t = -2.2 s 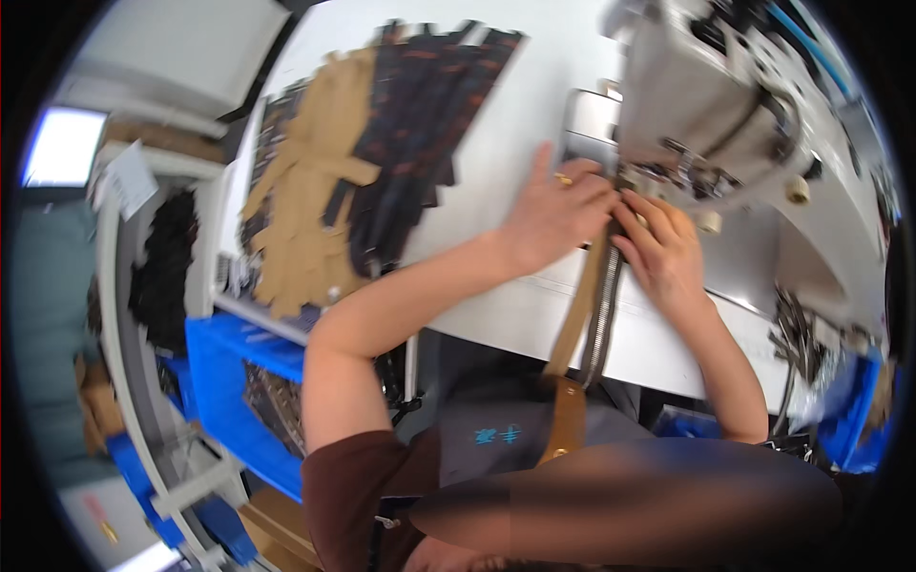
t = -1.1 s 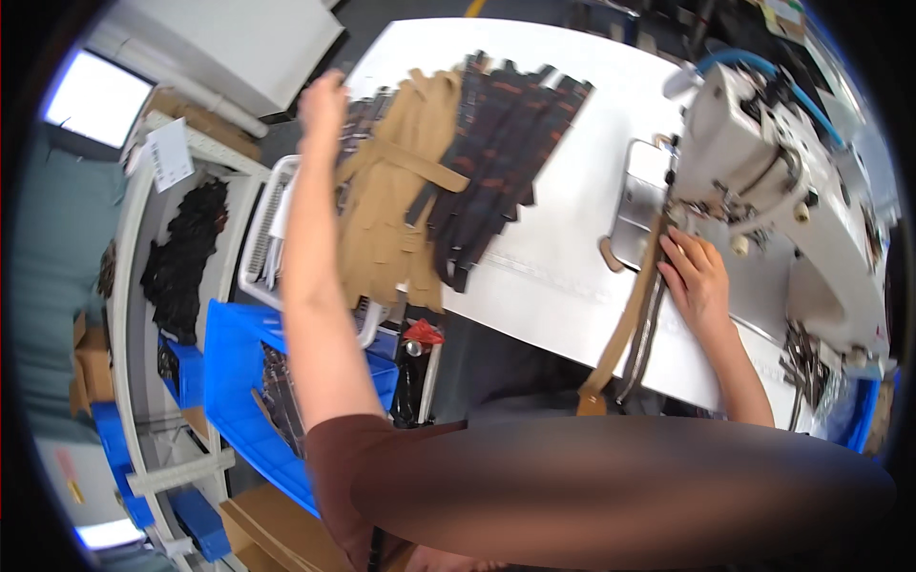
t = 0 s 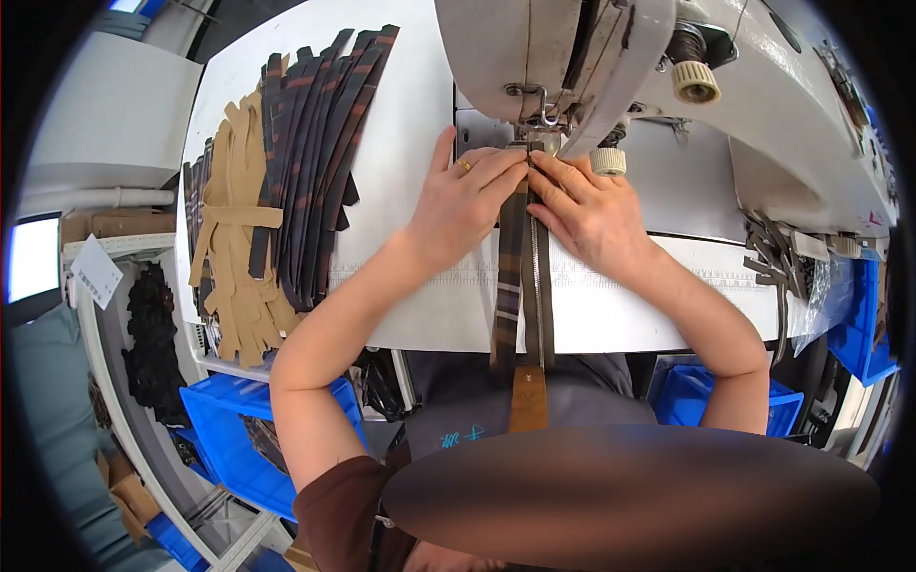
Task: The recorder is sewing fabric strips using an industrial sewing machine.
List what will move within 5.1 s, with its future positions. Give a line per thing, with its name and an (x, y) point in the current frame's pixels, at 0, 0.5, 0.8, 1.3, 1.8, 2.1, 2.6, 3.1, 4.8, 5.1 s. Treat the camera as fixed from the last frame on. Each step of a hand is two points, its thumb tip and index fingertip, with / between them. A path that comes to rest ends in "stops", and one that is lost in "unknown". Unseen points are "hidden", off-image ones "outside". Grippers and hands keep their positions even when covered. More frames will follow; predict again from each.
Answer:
tan fabric strip: (494, 293) (494, 280) (497, 278) (502, 274) (501, 282) (501, 287) (500, 295) (502, 292) hidden (510, 314)
left hand: (496, 187)/(519, 165) (496, 186)/(517, 167) (496, 188)/(519, 168) (500, 194)/(525, 170) (498, 193)/(519, 164) (506, 192)/(523, 160) (500, 192)/(525, 160) (500, 182)/(525, 161) (528, 195)/(527, 163) (521, 225)/(523, 206)
right hand: (539, 207)/(532, 171) (539, 216)/(538, 169) (538, 216)/(539, 172) (541, 215)/(545, 166) (532, 203)/(544, 168) (536, 206)/(548, 169) (536, 200)/(549, 148) (548, 204)/(540, 157) (565, 173)/(543, 137) (580, 227)/(569, 196)

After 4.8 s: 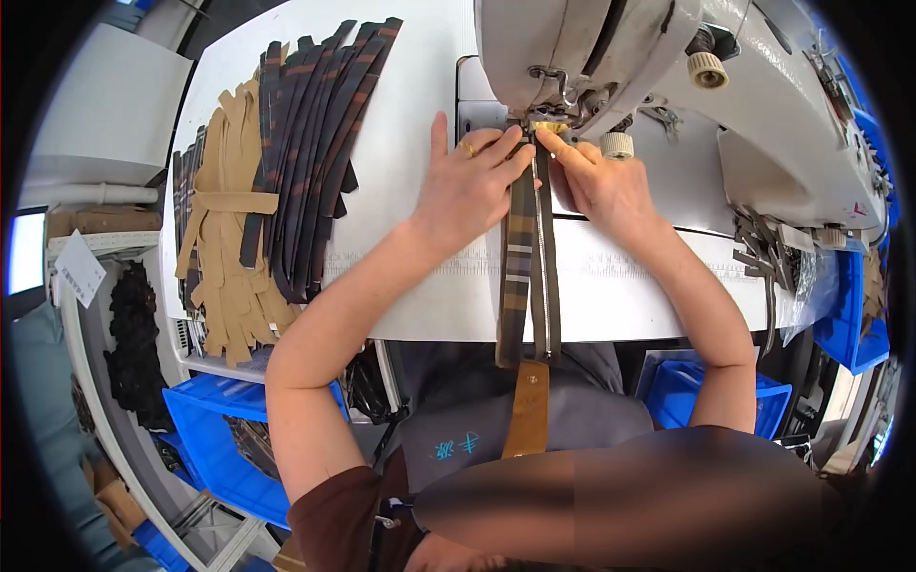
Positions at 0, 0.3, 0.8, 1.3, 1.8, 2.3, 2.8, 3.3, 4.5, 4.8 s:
dark olive zipper: (545, 243) (547, 250) (545, 236) (540, 243) (541, 242) (540, 241) (541, 236) (540, 238) (538, 161) (539, 152)
tan fabric strip: hidden (509, 302) (509, 302) (520, 265) (522, 351) (522, 350) (522, 356) hidden hidden hidden
olive plaid fabric strip: (520, 246) (518, 260) (499, 231) (505, 241) (520, 241) (520, 240) (521, 238) (520, 241) (520, 179) (522, 171)
left hand: (526, 186)/(525, 154) (520, 214)/(523, 195) (502, 320)/(519, 306) (493, 325)/(510, 311) (505, 324)/(520, 311) (498, 317)/(521, 314) (497, 302)/(519, 293) (514, 206)/(509, 164) (515, 205)/(521, 150) (510, 194)/(520, 149)
right hand: (562, 165)/(542, 128) (579, 217)/(568, 186) (559, 344)/(549, 333) (545, 352)/(540, 345) (543, 355)/(539, 348) (546, 357)/(542, 347) (543, 350)/(532, 326) (541, 354)/(530, 327) (544, 263)/(533, 224) (543, 232)/(531, 194)

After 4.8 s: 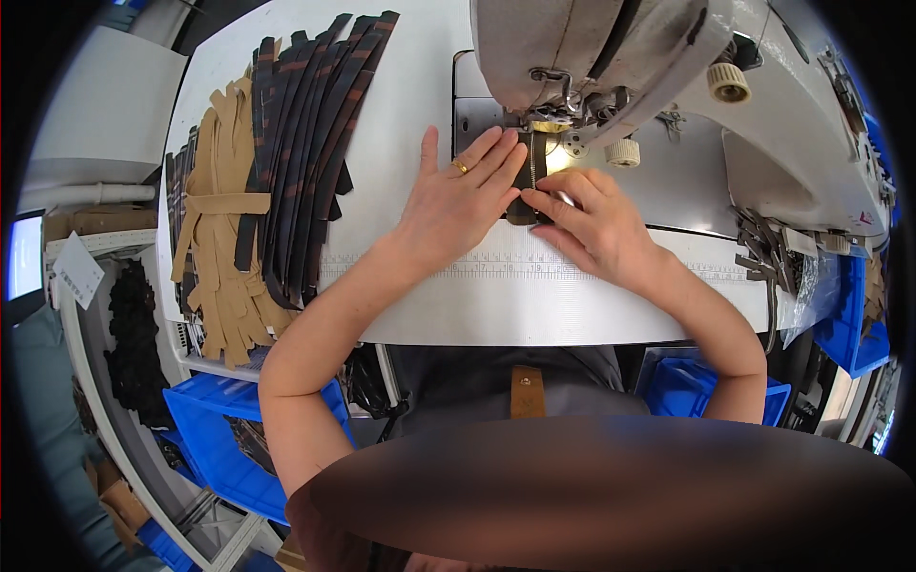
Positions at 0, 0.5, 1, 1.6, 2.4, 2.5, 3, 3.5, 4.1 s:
dark olive zipper: (538, 152) (540, 145) (540, 143) (542, 141) (527, 140) (525, 137) (431, 162) (323, 202) (553, 304)
olive plaid fabric strip: (521, 172) (523, 161) (521, 146) (526, 141) hidden hidden hidden (310, 192) (544, 296)
left hand: (508, 195)/(519, 149) (507, 184)/(517, 147) (504, 182)/(521, 164) (509, 165)/(525, 142) (504, 159)/(517, 141) (496, 152)/(512, 134) (496, 5)/outside (375, 179)/(381, 152) (223, 184)/(221, 176)
right hand: (543, 234)/(530, 197) (547, 191)/(534, 165) (552, 190)/(536, 170) (560, 173)/(553, 159) (554, 163)/(539, 139) (553, 161)/(539, 137) (578, 165)/(574, 146) (505, 236)/(491, 170) (575, 231)/(533, 201)

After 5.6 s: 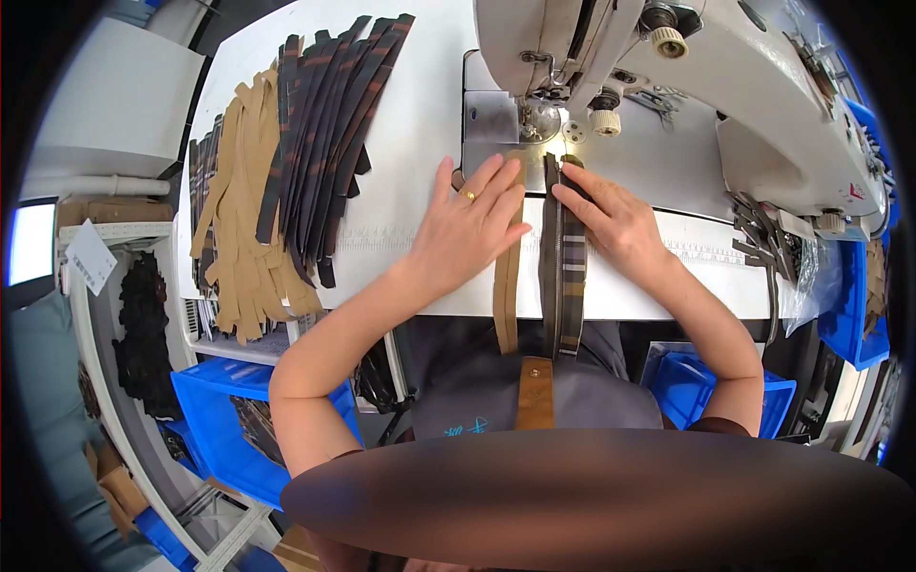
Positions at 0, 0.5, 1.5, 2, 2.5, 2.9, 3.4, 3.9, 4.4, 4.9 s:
dark olive zipper: (552, 255) (555, 239) (529, 227) (531, 229) (520, 238) (530, 238) (527, 236) (525, 244) stops
olive plaid fabric strip: (574, 257) (578, 241) (550, 229) (551, 231) (538, 240) (548, 237) (545, 236) (543, 245) stops
tan fabric strip: (507, 257) (522, 245) (514, 248) (514, 247) (505, 248) (517, 244) (512, 239) stops
dark plaid strip with rust stripes: hidden hidden hidden hidden hidden hidden hidden (316, 40) (462, 280) (466, 301)
left hand: (516, 226)/(518, 181) (527, 181)/(528, 141) (508, 164)/(520, 138) (511, 164)/(523, 142) (509, 164)/(521, 140) (516, 167)/(527, 142) (514, 164)/(521, 136) (333, 47)/(337, 46) (439, 317)/(460, 270) (456, 294)/(479, 261)
right hand: (587, 214)/(566, 184) (592, 190)/(577, 166) (559, 175)/(546, 153) (561, 178)/(547, 156) (540, 181)/(534, 152) (546, 178)/(541, 153) (540, 179)/(536, 152) stops

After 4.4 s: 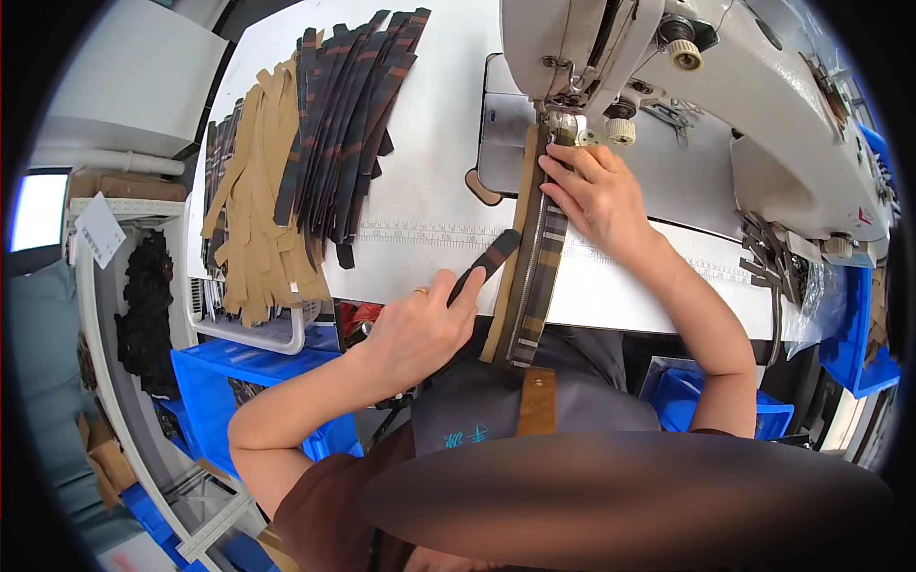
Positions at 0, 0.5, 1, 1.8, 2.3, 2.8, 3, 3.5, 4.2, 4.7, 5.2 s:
olive plaid fabric strip: (548, 255) (549, 251) (550, 251) (550, 249) (550, 252) (551, 252) (552, 250) (555, 249) (557, 249) (557, 248) (561, 240)
tan fabric strip: (514, 246) (516, 241) (499, 315) (500, 311) (499, 316) (500, 320) (501, 321) (507, 313) (510, 318) (509, 325) (513, 326)
dark plaid strip with rust stripes: (469, 280) (472, 301) (508, 242) (510, 237) (513, 241) (513, 241) (515, 240) (515, 237) (517, 236) (519, 237) (525, 234)
left hand: (444, 315)/(469, 271) (462, 294)/(488, 263) (513, 170)/(537, 146) (517, 168)/(536, 148) (518, 169)/(536, 149) (515, 160)/(543, 144) (517, 161)/(541, 143) (517, 158)/(540, 138) (519, 155)/(540, 134) (519, 166)/(541, 159) (520, 169)/(545, 151)
right hand: (552, 185)/(548, 159) (552, 192)/(550, 165) (550, 198)/(548, 165) (549, 200)/(550, 164) (550, 198)/(549, 166) (551, 199)/(552, 162) (551, 195)/(552, 159) (554, 190)/(555, 155) (556, 184)/(556, 150) (557, 185)/(558, 153) (562, 177)/(561, 143)

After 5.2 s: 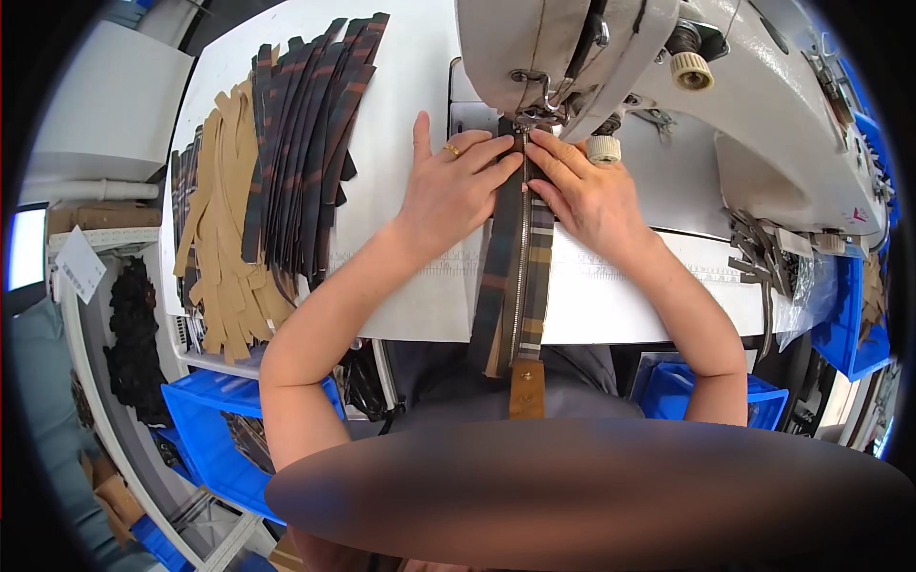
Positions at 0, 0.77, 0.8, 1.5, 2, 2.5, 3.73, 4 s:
left hand: (491, 180)/(517, 159) (514, 182)/(514, 151) (514, 181)/(513, 150) (494, 310)/(509, 290) (472, 329)/(503, 314) (473, 333)/(506, 313) (479, 335)/(517, 328) (481, 333)/(515, 326)
right hand: (536, 185)/(534, 149) (554, 163)/(531, 127) (554, 163)/(531, 129) (552, 348)/(531, 327) (532, 355)/(517, 336) (542, 348)/(527, 334) stops

